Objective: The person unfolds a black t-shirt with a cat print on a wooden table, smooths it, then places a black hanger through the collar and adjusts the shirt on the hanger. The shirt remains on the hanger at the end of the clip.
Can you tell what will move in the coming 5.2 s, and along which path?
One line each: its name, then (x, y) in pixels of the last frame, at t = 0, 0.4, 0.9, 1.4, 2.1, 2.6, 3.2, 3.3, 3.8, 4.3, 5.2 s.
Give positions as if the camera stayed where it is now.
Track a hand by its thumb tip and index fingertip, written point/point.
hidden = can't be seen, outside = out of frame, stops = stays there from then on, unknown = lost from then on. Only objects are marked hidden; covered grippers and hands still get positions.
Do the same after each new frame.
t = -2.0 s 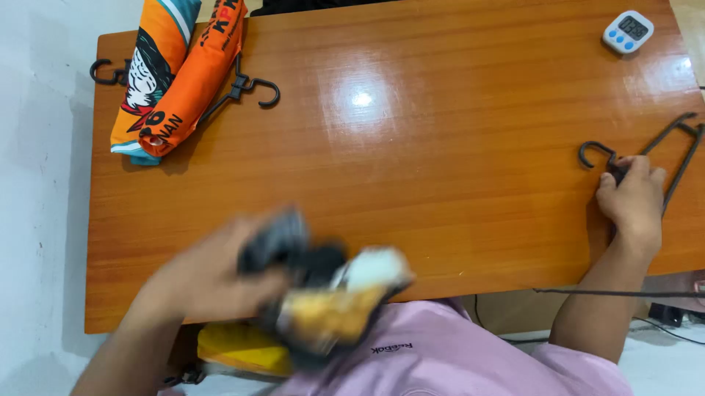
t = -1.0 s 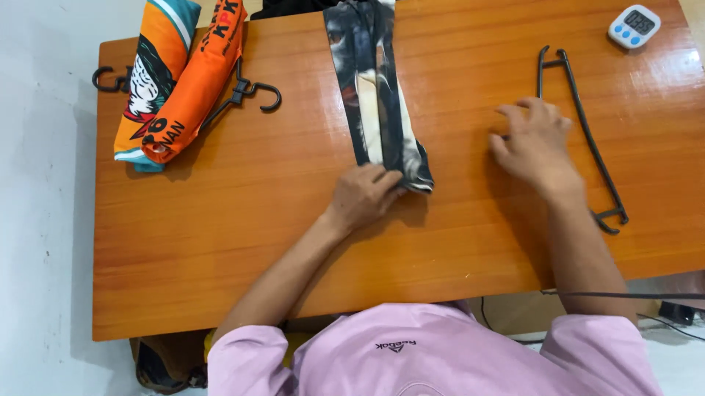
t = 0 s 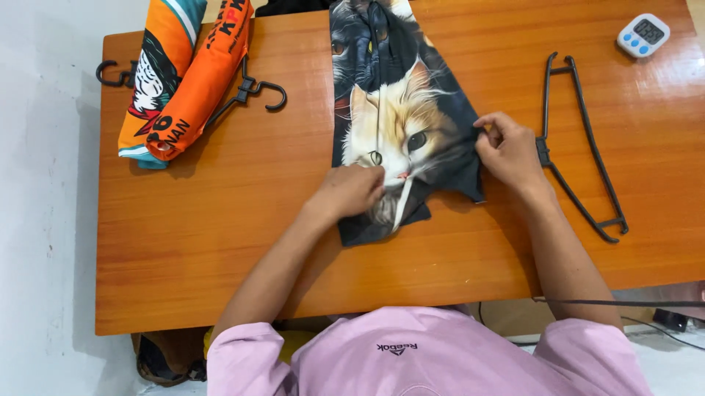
black cat-print t-shirt: (394, 110) (389, 109) (385, 115) (385, 104) (383, 104) (401, 86) (388, 90) (388, 92) (390, 88) (400, 89) (403, 125)
left hand: (383, 188)/(378, 184) (371, 154)/(360, 153) (332, 163)/(325, 172) (342, 142)/(325, 140) (327, 136)/(348, 130) (263, 120)/(290, 108) (309, 120)/(293, 97) (310, 122)/(294, 96) (300, 121)/(279, 99) (268, 148)/(262, 166) (266, 227)/(249, 251)
right hand: (478, 140)/(472, 129) (434, 126)/(436, 119) (456, 142)/(451, 146) (449, 130)/(447, 136) (448, 119)/(444, 109) (519, 83)/(521, 81) (475, 106)/(484, 95) (476, 106)/(485, 97) (492, 97)/(516, 76) (555, 99)/(564, 69) (543, 202)/(555, 227)

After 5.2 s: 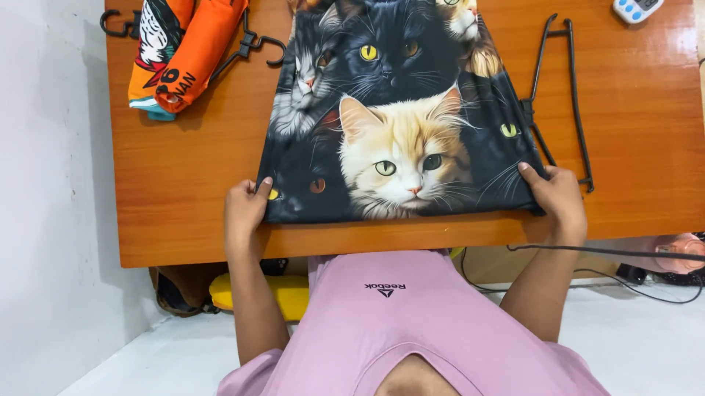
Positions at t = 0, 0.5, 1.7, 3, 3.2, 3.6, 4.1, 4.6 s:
black cat-print t-shirt: (397, 88) (391, 94) (398, 94) (397, 99) (402, 103) stops
left hand: (268, 180)/(254, 201) (271, 208)/(269, 211) (259, 225)/(254, 230) (346, 105)/(311, 70) (352, 110)/(326, 80) (363, 98)/(330, 72) (370, 95)/(341, 68) (381, 97)/(364, 66)
right hand: (520, 165)/(529, 187) (531, 198)/(547, 208) (546, 225)/(549, 237) (427, 64)/(461, 21) (435, 74)/(460, 49) (422, 77)/(441, 47) (403, 84)/(418, 54) (399, 89)/(410, 58)

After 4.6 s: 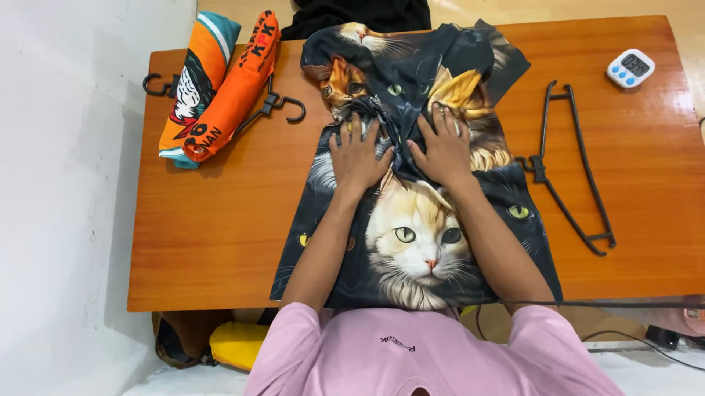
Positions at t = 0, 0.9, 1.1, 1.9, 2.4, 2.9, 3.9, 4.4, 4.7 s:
left hand: (392, 151)/(376, 123) (389, 158)/(382, 129) (372, 144)/(346, 119) (388, 151)/(381, 127) (372, 149)/(352, 121) (385, 157)/(378, 131) stops
right hand: (409, 144)/(419, 117) (414, 144)/(417, 119) (431, 134)/(439, 109) (417, 143)/(419, 119) (421, 140)/(427, 113) (429, 137)/(435, 112) (433, 135)/(441, 106) (431, 137)/(435, 113) (411, 152)/(407, 132)

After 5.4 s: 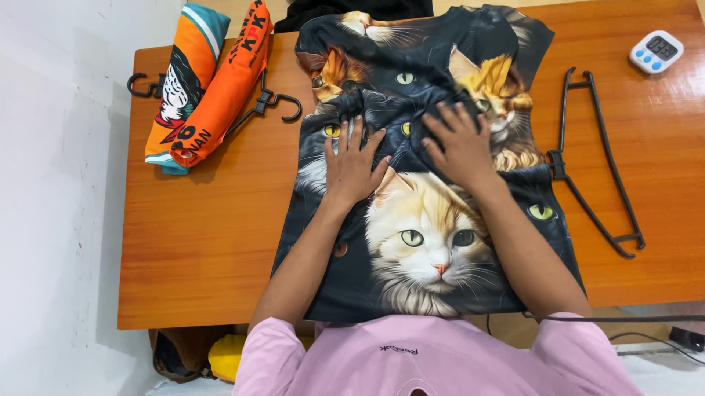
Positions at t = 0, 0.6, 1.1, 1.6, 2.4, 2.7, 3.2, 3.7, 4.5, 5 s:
left hand: (388, 158)/(383, 131) (388, 158)/(382, 131) (387, 159)/(383, 131) (387, 158)/(383, 131) (388, 157)/(383, 131) (386, 159)/(382, 131) (388, 158)/(383, 131) (388, 158)/(380, 135) (385, 159)/(374, 146) (386, 159)/(374, 146)
right hand: (424, 142)/(424, 118) (424, 143)/(423, 119) (420, 150)/(415, 126) (410, 156)/(407, 135) (434, 138)/(434, 113) (411, 159)/(408, 138) (425, 146)/(424, 124) (431, 139)/(431, 116) (408, 163)/(405, 142) (407, 163)/(406, 142)

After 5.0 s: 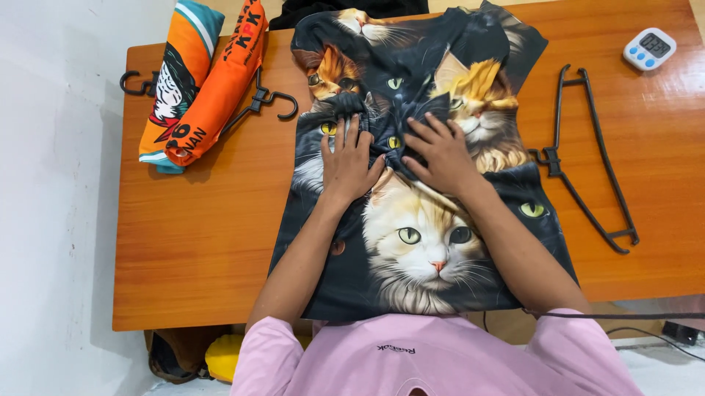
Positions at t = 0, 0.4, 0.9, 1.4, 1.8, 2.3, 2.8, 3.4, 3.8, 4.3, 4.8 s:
left hand: (383, 157)/(371, 144) (383, 155)/(373, 131) stops
right hand: (404, 161)/(403, 140) (424, 140)/(424, 116) (425, 138)/(426, 113) (410, 154)/(407, 131) (407, 158)/(405, 132) (427, 138)/(428, 114) (426, 137)/(427, 112) (427, 136)/(428, 113) (400, 159)/(395, 134) (419, 143)/(420, 119) (422, 141)/(425, 115)

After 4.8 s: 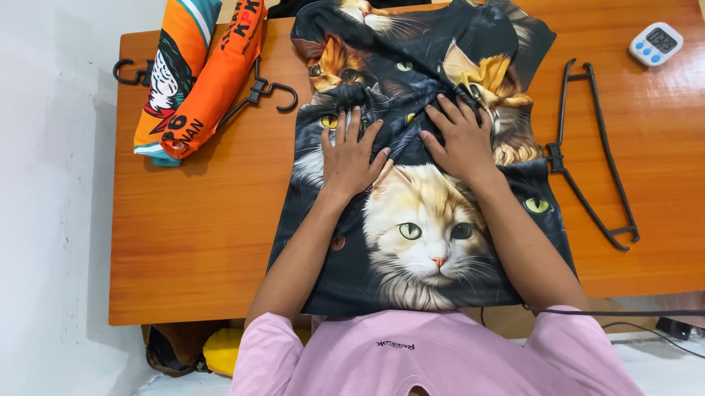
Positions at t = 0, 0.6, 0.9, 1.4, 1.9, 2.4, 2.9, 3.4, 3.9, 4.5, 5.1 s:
black cat-print t-shirt: (416, 152) (417, 152) (414, 151) (415, 151) (414, 151) (413, 152) (415, 152) (415, 163) (406, 152) (401, 166) (396, 163)
left hand: (387, 150)/(379, 122) (386, 149)/(379, 122) (384, 150)/(379, 122) (387, 149)/(379, 122) (385, 150)/(379, 122) (385, 149)/(379, 122) (387, 149)/(379, 121) (387, 167)/(393, 134) (398, 96)/(389, 70) (411, 118)/(409, 108) (344, 158)/(340, 137)
right hand: (424, 135)/(427, 109) (423, 136)/(427, 110) (403, 158)/(399, 133) (422, 135)/(426, 111) (404, 154)/(402, 128) (405, 155)/(405, 129) (420, 136)/(425, 110) (405, 187)/(405, 154) (415, 159)/(414, 139) (403, 168)/(396, 153) (458, 218)/(475, 184)

